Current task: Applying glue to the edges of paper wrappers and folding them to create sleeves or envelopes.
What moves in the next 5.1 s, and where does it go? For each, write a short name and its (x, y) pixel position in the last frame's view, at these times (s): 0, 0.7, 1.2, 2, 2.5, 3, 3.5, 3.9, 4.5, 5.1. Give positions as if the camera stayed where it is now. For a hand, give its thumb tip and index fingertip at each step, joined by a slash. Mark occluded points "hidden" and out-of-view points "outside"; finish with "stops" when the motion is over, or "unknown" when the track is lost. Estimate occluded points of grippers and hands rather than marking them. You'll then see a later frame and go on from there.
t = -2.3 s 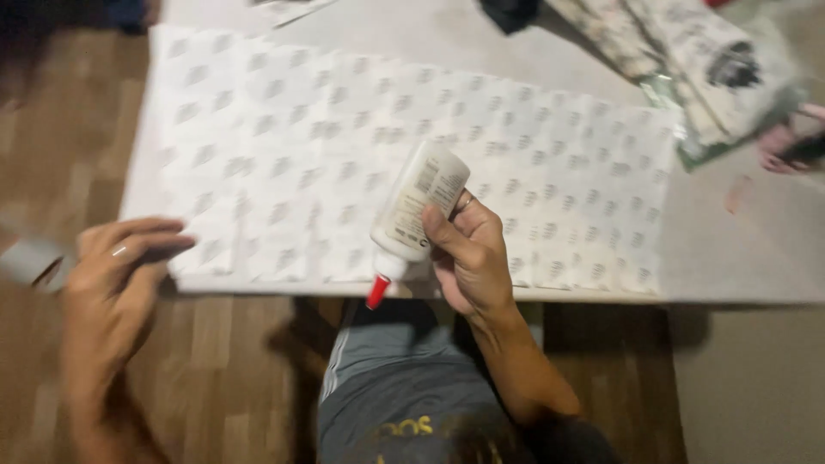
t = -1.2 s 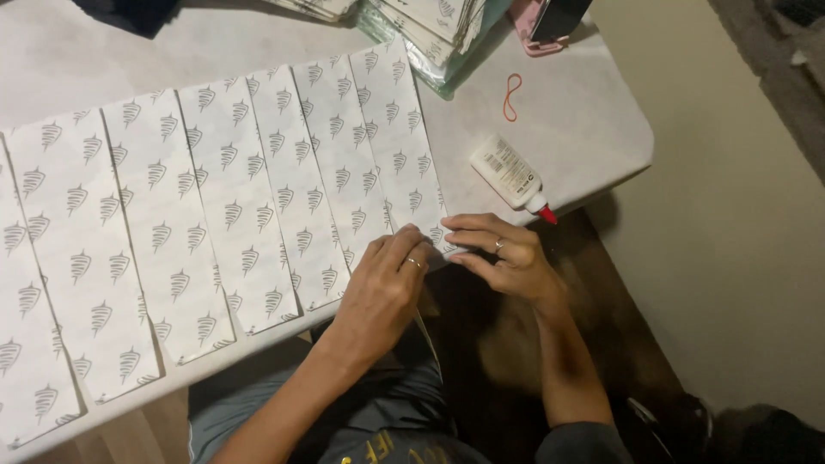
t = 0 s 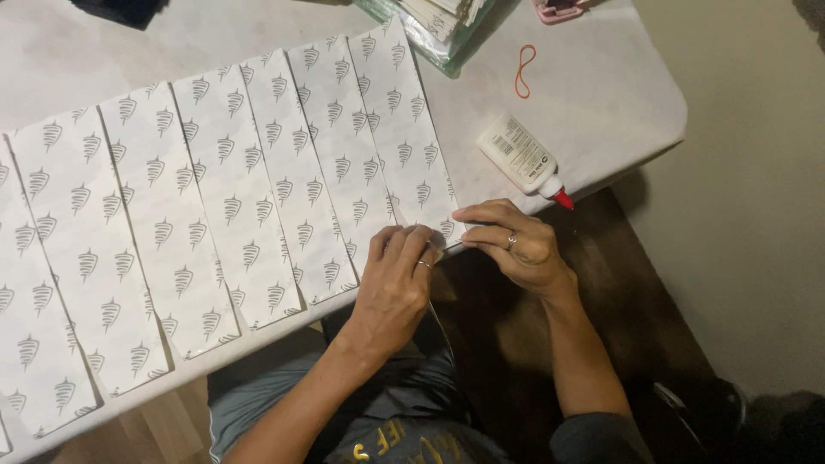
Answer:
left hand: (433, 250)/(437, 249) (422, 246)/(423, 253) (418, 248)/(423, 245) (419, 249)/(426, 243) (421, 244)/(427, 241) (403, 275)/(410, 262) (371, 278)/(365, 269) (368, 270)/(360, 272) (375, 274)/(369, 273) (369, 268)/(367, 276)
right hand: (460, 238)/(459, 238) (453, 226)/(461, 230) (449, 224)/(458, 209) (437, 227)/(456, 209) (453, 216)/(455, 209) (439, 226)/(443, 216) (388, 263)/(387, 252) (391, 267)/(391, 254) (401, 262)/(401, 262) (397, 251)/(406, 257)

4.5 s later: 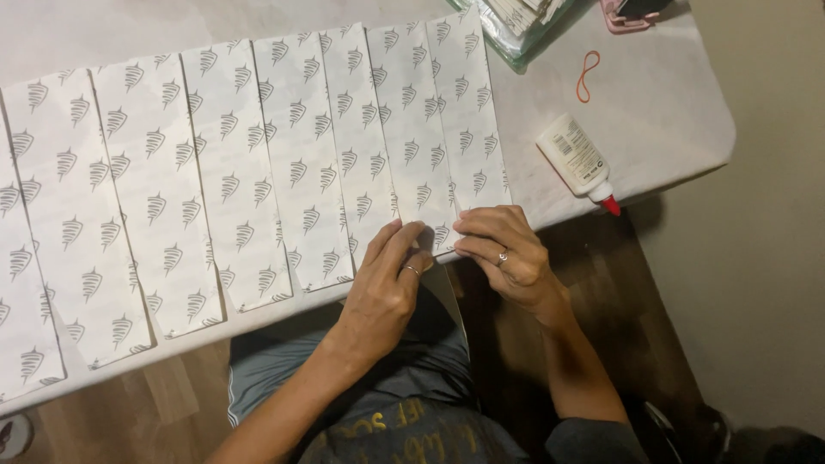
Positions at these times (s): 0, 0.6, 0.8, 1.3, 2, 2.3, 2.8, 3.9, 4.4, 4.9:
left hand: (430, 254)/(423, 253) (418, 249)/(415, 257) (418, 250)/(416, 253) (410, 250)/(415, 242) (410, 252)/(417, 244) (410, 256)/(425, 242) (367, 271)/(368, 267) (354, 271)/(360, 266) (359, 269)/(359, 271) (361, 266)/(359, 270)
right hand: (455, 247)/(455, 247) (452, 236)/(460, 242) (450, 237)/(461, 243) (444, 232)/(446, 233) (435, 236)/(447, 228) (459, 225)/(447, 228) (398, 264)/(393, 253) (393, 268)/(393, 264) (394, 260)/(399, 257) (394, 253)/(402, 256)

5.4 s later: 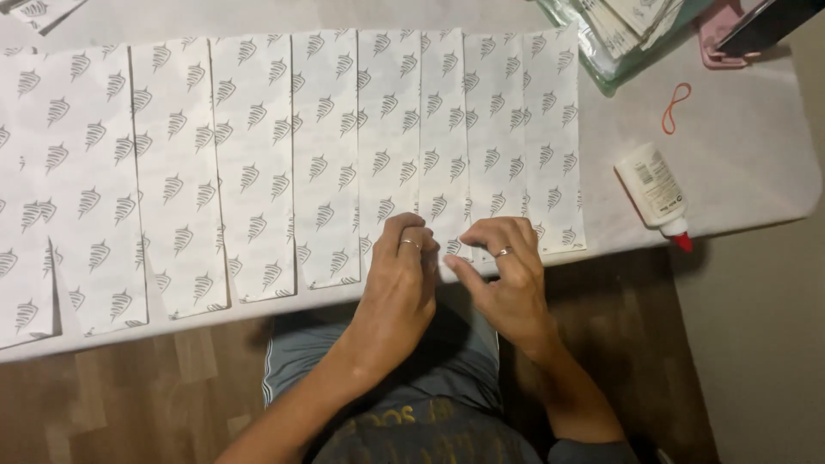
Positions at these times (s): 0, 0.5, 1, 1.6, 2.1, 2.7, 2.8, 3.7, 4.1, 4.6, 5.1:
left hand: (425, 257)/(431, 255) (444, 255)/(434, 247) (419, 268)/(438, 251) (378, 282)/(384, 267) (371, 281)/(376, 275) (371, 282)/(369, 278) (373, 281)/(373, 276) (382, 271)/(370, 276) (381, 271)/(375, 273) (364, 270)/(368, 270) (378, 271)/(374, 261)
right hand: (449, 253)/(462, 243) (465, 251)/(468, 243) (460, 250)/(461, 244) (407, 284)/(406, 270) (408, 285)/(404, 273) (405, 280)/(407, 276) (407, 279)/(407, 277) (408, 267)/(417, 275) (405, 268)/(416, 270) (412, 270)/(407, 268) (411, 276)/(391, 283)

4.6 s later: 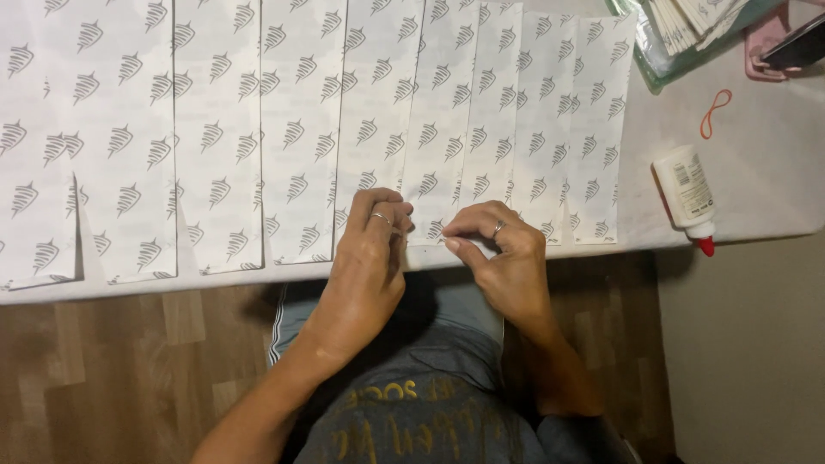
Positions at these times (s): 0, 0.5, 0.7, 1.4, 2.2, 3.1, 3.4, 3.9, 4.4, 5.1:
left hand: (402, 234)/(407, 235) (412, 237)/(411, 227) (411, 236)/(412, 226) (420, 235)/(413, 226) (344, 250)/(350, 235) (332, 242)/(334, 251) (344, 243)/(341, 254) (347, 236)/(342, 240) stops
right hand: (446, 239)/(444, 237) (448, 245)/(430, 249) (457, 258)/(445, 271) (450, 242)/(448, 241) (389, 252)/(387, 243) (376, 247)/(378, 245) (379, 238)/(388, 243) (377, 235)/(391, 245) (371, 242)/(385, 243) (374, 233)/(392, 247)

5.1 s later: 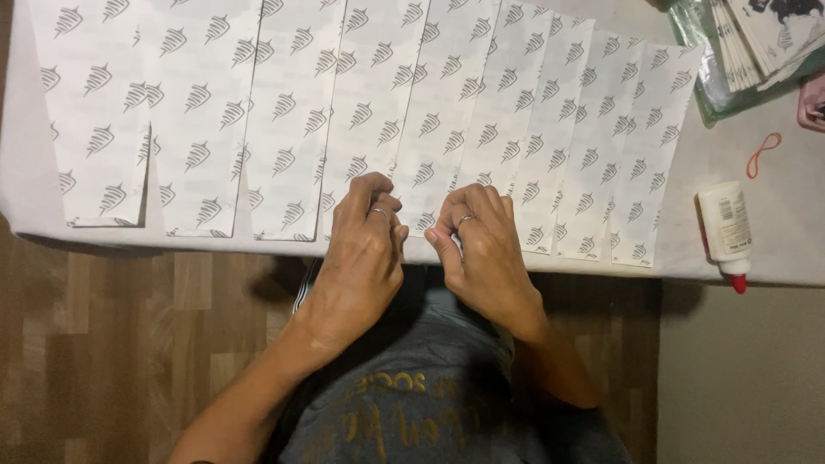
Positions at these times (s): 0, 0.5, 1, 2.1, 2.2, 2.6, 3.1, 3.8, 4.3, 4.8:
left hand: (402, 225)/(398, 230) (394, 227)/(395, 215) (401, 224)/(396, 215) (327, 233)/(333, 221) (327, 242)/(331, 220) (329, 236)/(325, 219) (316, 231)/(325, 226) (323, 240)/(333, 228) (326, 245)/(348, 217) (339, 244)/(357, 216)
right hand: (427, 227)/(442, 242) (430, 235)/(441, 232) (435, 234)/(443, 227) (367, 241)/(368, 230) stops

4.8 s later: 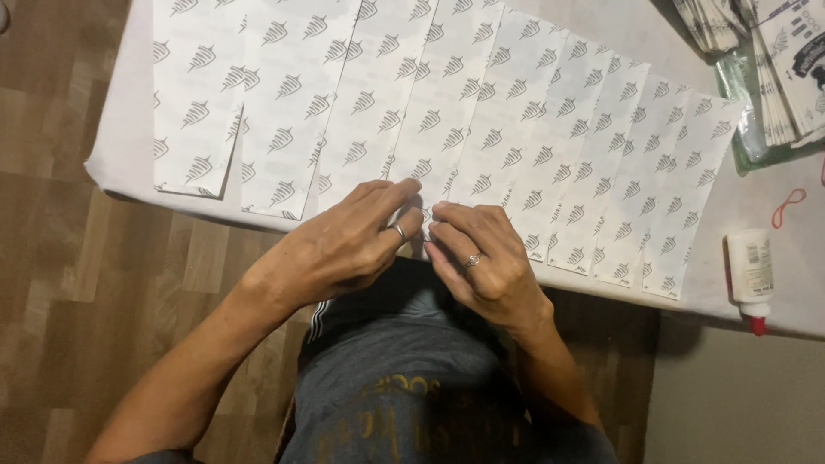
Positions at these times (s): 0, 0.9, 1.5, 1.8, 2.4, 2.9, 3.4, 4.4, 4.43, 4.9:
left hand: (401, 238)/(425, 214) (395, 234)/(419, 208) (396, 225)/(402, 218) (393, 228)/(394, 229) (399, 223)/(386, 226) (401, 221)/(386, 228) (393, 223)/(392, 216) (396, 221)/(399, 212) (395, 220)/(399, 212) (333, 228)/(334, 202)
right hand: (426, 241)/(430, 230) (427, 239)/(431, 231) (428, 239)/(430, 233) (428, 237)/(428, 237) (429, 229)/(435, 237) (426, 227)/(437, 240) (414, 222)/(431, 219) (423, 231)/(436, 222) (424, 232)/(437, 222) (394, 236)/(408, 215)

